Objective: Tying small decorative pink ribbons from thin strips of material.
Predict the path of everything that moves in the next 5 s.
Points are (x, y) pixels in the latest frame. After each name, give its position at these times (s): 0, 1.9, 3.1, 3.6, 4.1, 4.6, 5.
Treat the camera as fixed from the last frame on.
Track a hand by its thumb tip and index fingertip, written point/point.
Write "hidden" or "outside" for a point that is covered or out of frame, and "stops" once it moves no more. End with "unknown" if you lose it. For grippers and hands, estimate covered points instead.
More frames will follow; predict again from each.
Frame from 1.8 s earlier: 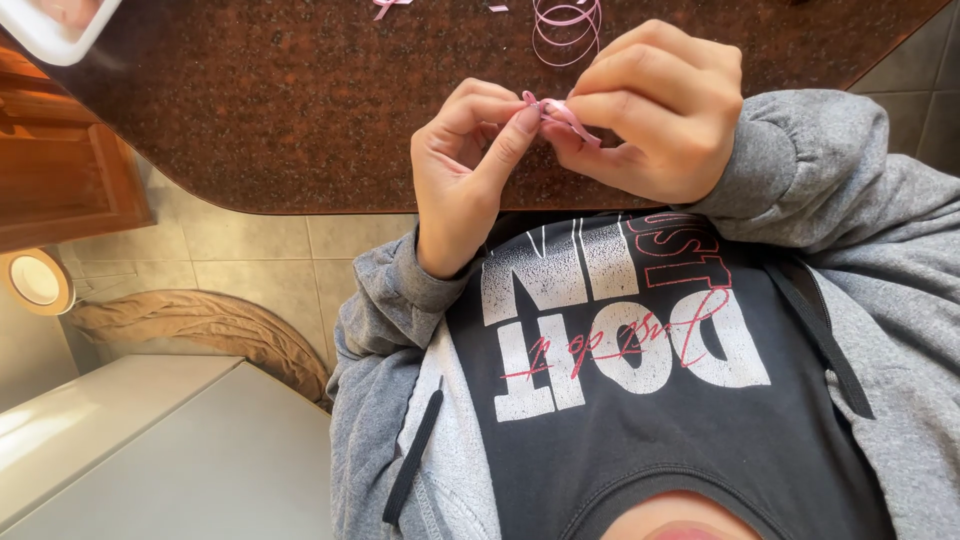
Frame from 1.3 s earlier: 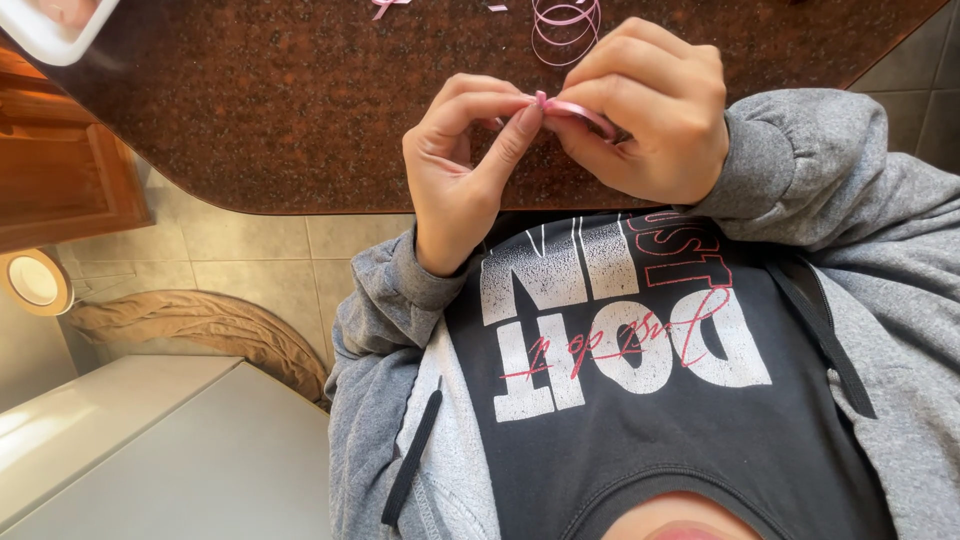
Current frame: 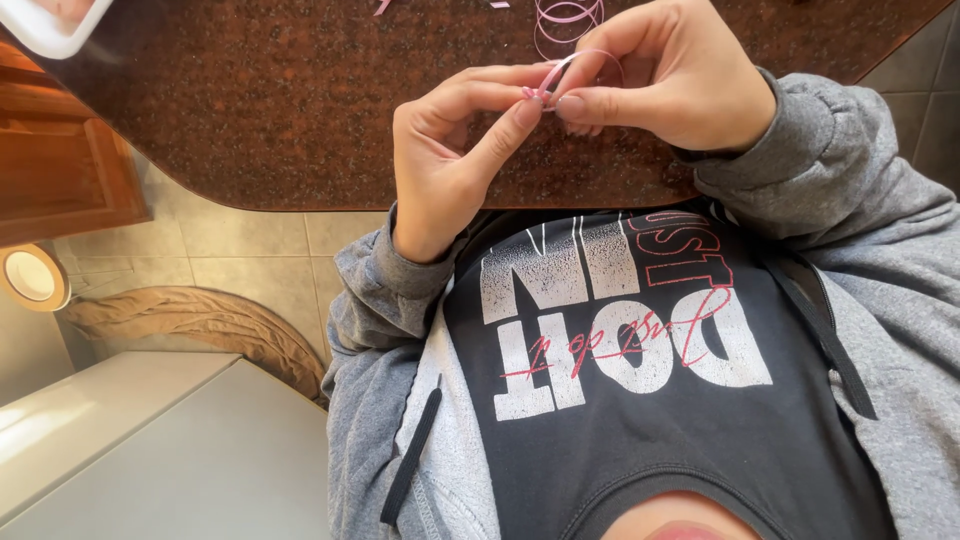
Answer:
small pink ribbon bow: (537, 94) (526, 82) (525, 84) (525, 85) (461, 61) (467, 52) (567, 56)
black long-handled scissors: hidden hidden (623, 128) (625, 131) (643, 147) (622, 117) (645, 20)
left hand: (535, 105)/(542, 108) (526, 106)/(526, 110) (514, 104)/(520, 111) (516, 106)/(519, 108) (459, 75)/(471, 84) (459, 68)/(470, 71) (561, 73)/(559, 93)
right hand: (561, 114)/(559, 106) outside/(869, 4) (718, 196)/(696, 153) (704, 192)/(697, 159) (747, 221)/(703, 157) (696, 200)/(703, 109) (598, 111)/(668, 48)

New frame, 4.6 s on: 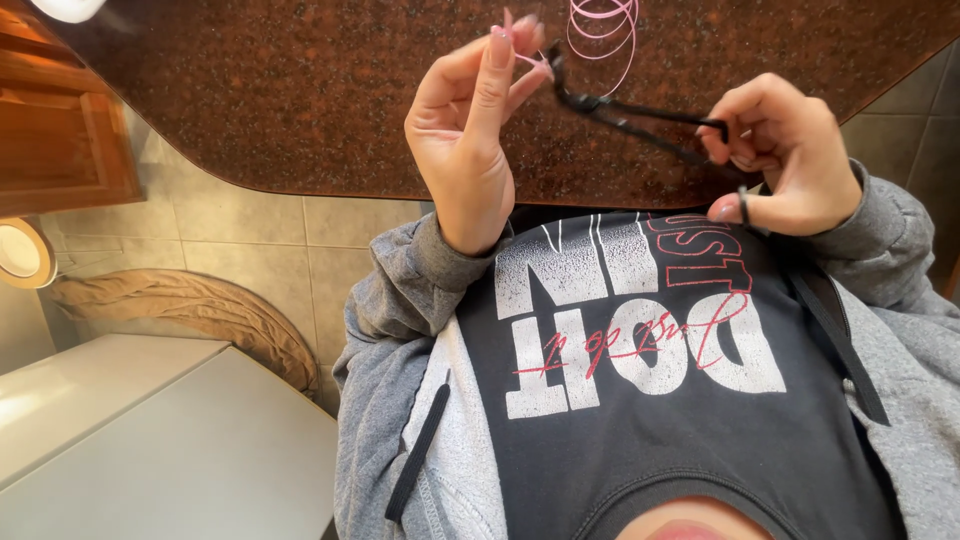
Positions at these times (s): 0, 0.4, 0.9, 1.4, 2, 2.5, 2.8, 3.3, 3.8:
small pink ribbon bow: (509, 42) (606, 55) (613, 102) (611, 113) (492, 49) (527, 65) stops
black long-handled scissors: (642, 123) (681, 27) (717, 41) (577, 77) (657, 121) (642, 128) (650, 130) stops
left hand: (499, 57)/(509, 62) (599, 72)/(595, 91) (605, 109)/(616, 92) (612, 125)/(612, 123) (499, 67)/(507, 76) (532, 84)/(536, 78) (530, 86)/(535, 79) (539, 88)/(535, 91) (539, 89)/(535, 93)
right hand: (710, 210)/(722, 121) (626, 114)/(701, 56) (620, 114)/(685, 83) (618, 140)/(658, 103) (739, 208)/(710, 119) (724, 210)/(714, 137) (739, 206)/(731, 135) (744, 197)/(740, 139) (729, 186)/(745, 153)

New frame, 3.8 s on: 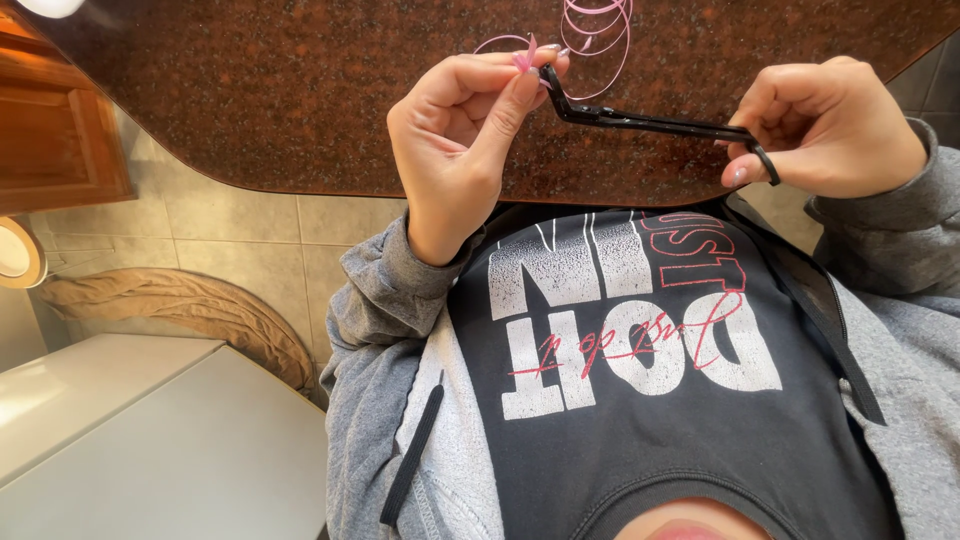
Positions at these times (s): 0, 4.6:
black long-handled scissors: (648, 123) outside
left hand: (532, 81)/(528, 86) outside
right hand: (722, 181)/(739, 148) (785, 38)/(819, 8)

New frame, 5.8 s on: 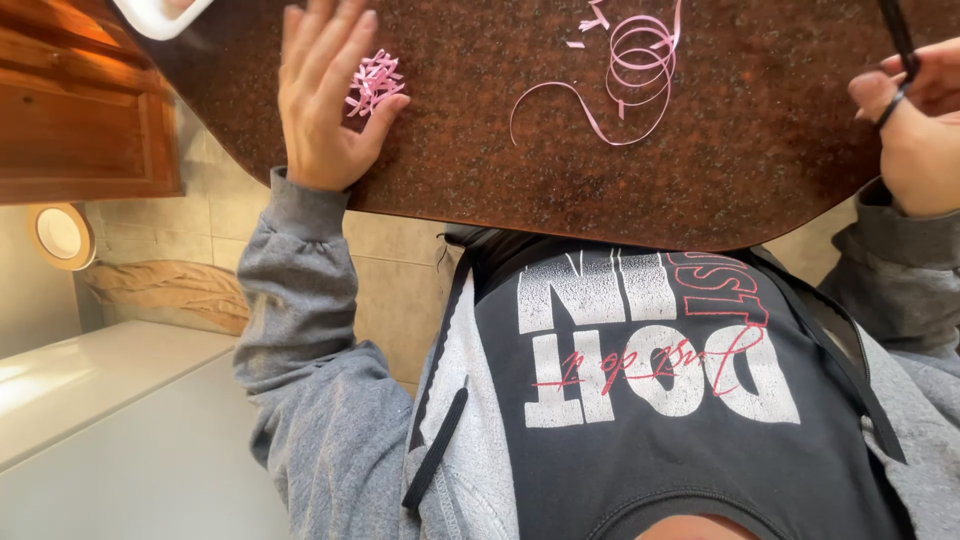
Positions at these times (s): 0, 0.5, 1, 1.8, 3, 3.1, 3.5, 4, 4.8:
long curled pink ribbon: (639, 73) (639, 73) (639, 84) (647, 91) (656, 95) stops
black long-handled scissors: (898, 33) (911, 37) (903, 48) (882, 79) (882, 79) (882, 79) (882, 79) hidden hidden
left hand: (403, 90)/(374, 26) (532, 106)/(513, 80) (549, 117)/(556, 126) (591, 187)/(609, 163) (630, 218)/(640, 223) (634, 227)/(647, 226) (626, 218)/(624, 219) (618, 194)/(628, 158) (617, 174)/(617, 159)
right hand: (861, 72)/(897, 60) (874, 23)/(902, 19) (824, 38)/(840, 34) (651, 194)/(651, 199) (658, 218)/(662, 221) (659, 218)/(662, 221) (658, 214)/(656, 219) (635, 179)/(635, 176) (623, 177)/(621, 169)

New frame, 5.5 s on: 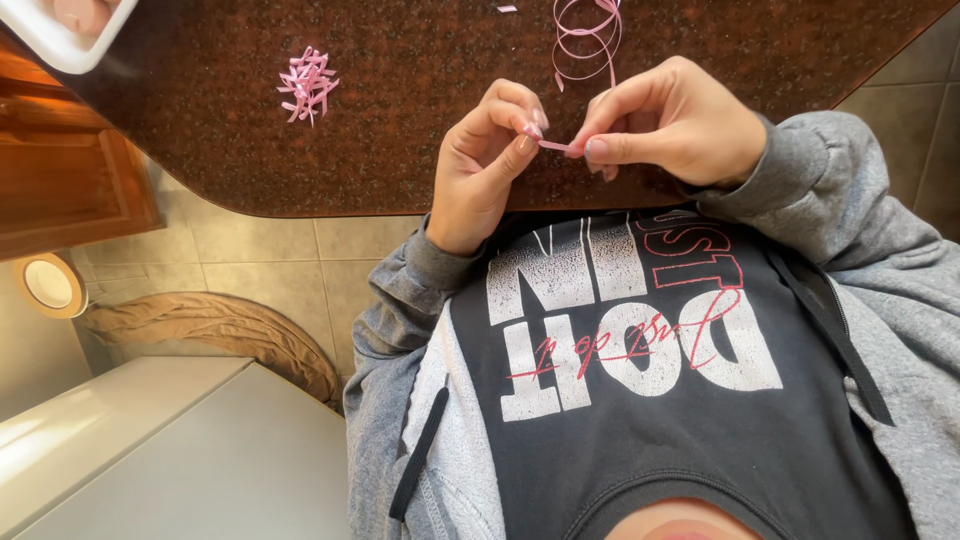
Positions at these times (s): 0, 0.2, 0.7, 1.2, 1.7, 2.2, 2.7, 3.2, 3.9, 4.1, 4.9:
left hand: (536, 135)/(535, 144) (549, 154)/(548, 158) (559, 149)/(561, 149) (568, 152)/(565, 154) (558, 134)/(558, 132) (540, 142)/(557, 139) (553, 140)/(559, 145) (557, 139)/(556, 148) (555, 139)/(568, 141) (560, 139)/(574, 140) (556, 134)/(561, 120)
right hand: (585, 157)/(573, 153) (601, 150)/(596, 153) (572, 143)/(562, 126) (579, 150)/(569, 145) (568, 131)/(582, 132) (562, 139)/(572, 138) (559, 158)/(570, 139) (562, 152)/(576, 153) (564, 147)/(580, 141) (560, 147)/(576, 136) (583, 111)/(588, 109)

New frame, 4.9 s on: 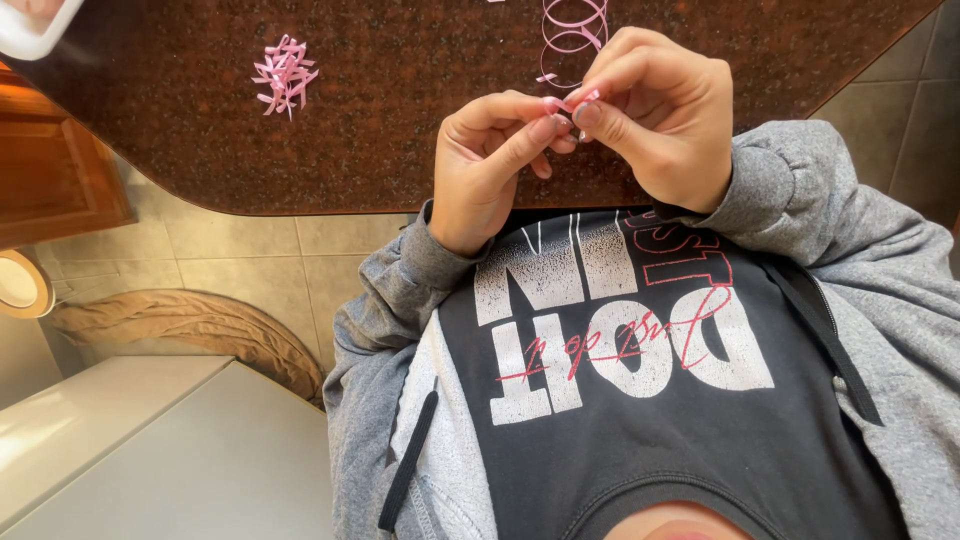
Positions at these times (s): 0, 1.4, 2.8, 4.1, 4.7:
left hand: (546, 125)/(551, 111) (552, 127)/(556, 124) (539, 122)/(549, 118) (551, 146)/(556, 138) (541, 126)/(545, 129)
right hand: (574, 101)/(579, 100) (571, 128)/(566, 101) (562, 118)/(556, 115) (577, 131)/(553, 128) (556, 118)/(556, 100)

